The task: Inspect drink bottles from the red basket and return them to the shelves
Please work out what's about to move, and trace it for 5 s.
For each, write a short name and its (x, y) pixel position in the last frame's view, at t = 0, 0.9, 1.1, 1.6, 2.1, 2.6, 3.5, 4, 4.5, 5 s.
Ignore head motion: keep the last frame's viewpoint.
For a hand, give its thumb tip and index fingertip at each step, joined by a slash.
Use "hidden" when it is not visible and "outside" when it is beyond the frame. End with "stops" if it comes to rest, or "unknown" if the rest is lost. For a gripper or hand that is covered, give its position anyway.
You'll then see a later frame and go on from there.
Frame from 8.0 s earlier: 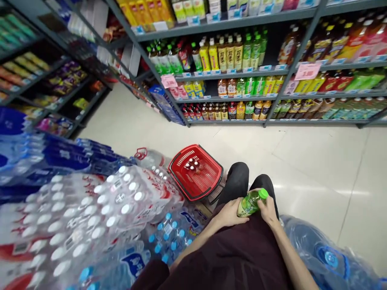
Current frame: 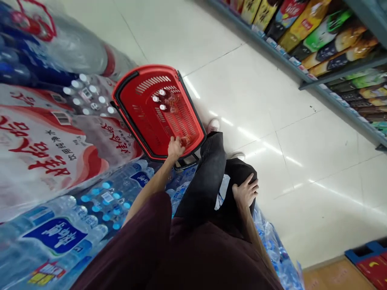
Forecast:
jasmine honey tea bottle with white and orange label: (181, 143) (150, 243) (144, 254) (126, 279) (114, 287) outside outside outside outside outside
left hand: (181, 145)/(180, 140) outside outside outside outside outside outside outside outside outside
right hand: (238, 184)/(253, 173) (176, 255)/(177, 242) (136, 285)/(122, 280) outside outside outside outside outside outside outside

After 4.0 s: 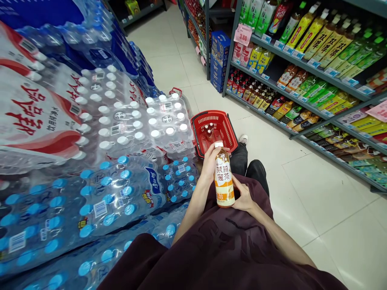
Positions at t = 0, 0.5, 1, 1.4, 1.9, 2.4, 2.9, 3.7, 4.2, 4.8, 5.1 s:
jasmine honey tea bottle with white and orange label: (223, 176) (222, 176) (224, 177) (224, 174) (228, 173) (227, 178) (227, 176) (227, 176) (228, 176) (230, 177) (232, 178)
left hand: (222, 147)/(222, 144) (220, 149)/(221, 146) (217, 147)/(219, 144) (219, 145)/(220, 138) (226, 148)/(224, 142) (230, 150)/(229, 148) (229, 151)/(229, 148) (231, 152)/(228, 148) (229, 152)/(227, 149) (232, 154)/(229, 148) (233, 154)/(229, 148)
right hand: (223, 200)/(229, 172) (225, 197)/(232, 174) (223, 208)/(233, 173) (225, 212)/(228, 175) (223, 192)/(227, 182) (227, 194)/(220, 191) (223, 195)/(221, 189) (222, 194)/(222, 187) (222, 194)/(228, 179) (230, 189)/(226, 182) (229, 189)/(228, 182)

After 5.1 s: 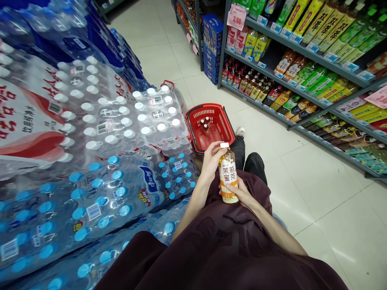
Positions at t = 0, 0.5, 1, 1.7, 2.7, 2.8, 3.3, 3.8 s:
jasmine honey tea bottle with white and orange label: (228, 174) (228, 173) (228, 173) (228, 173) (235, 182) (235, 182) (227, 182) (239, 183)
left hand: (228, 149)/(224, 144) (227, 149)/(224, 144) (227, 148)/(224, 143) (229, 150)/(225, 144) (235, 152)/(233, 150) (236, 152)/(233, 150) (223, 158)/(226, 150) (221, 159)/(222, 151)
right hand: (225, 186)/(224, 179) (224, 186)/(223, 178) (225, 184)/(225, 175) (228, 182)/(226, 172) (240, 170)/(224, 182) (240, 171)/(224, 182) (234, 176)/(222, 175) (250, 200)/(229, 190)

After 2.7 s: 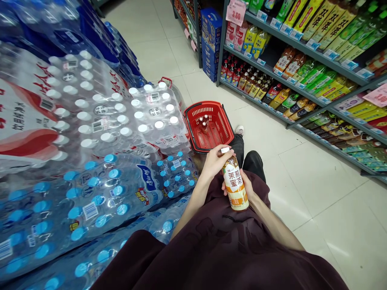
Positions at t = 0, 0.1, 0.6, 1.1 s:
left hand: (235, 150)/(232, 148) (235, 151)/(233, 148) (222, 156)/(225, 148) (221, 158)/(221, 149)
right hand: (239, 169)/(223, 181) (240, 169)/(223, 180) (233, 174)/(221, 173) (249, 198)/(228, 189)

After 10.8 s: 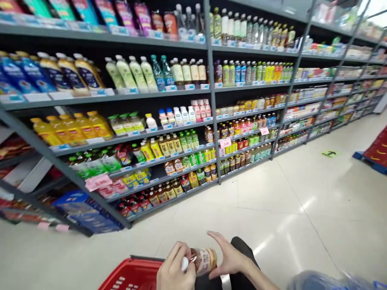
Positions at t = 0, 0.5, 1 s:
jasmine honey tea bottle with white and orange label: (200, 261) (240, 264) (293, 267)

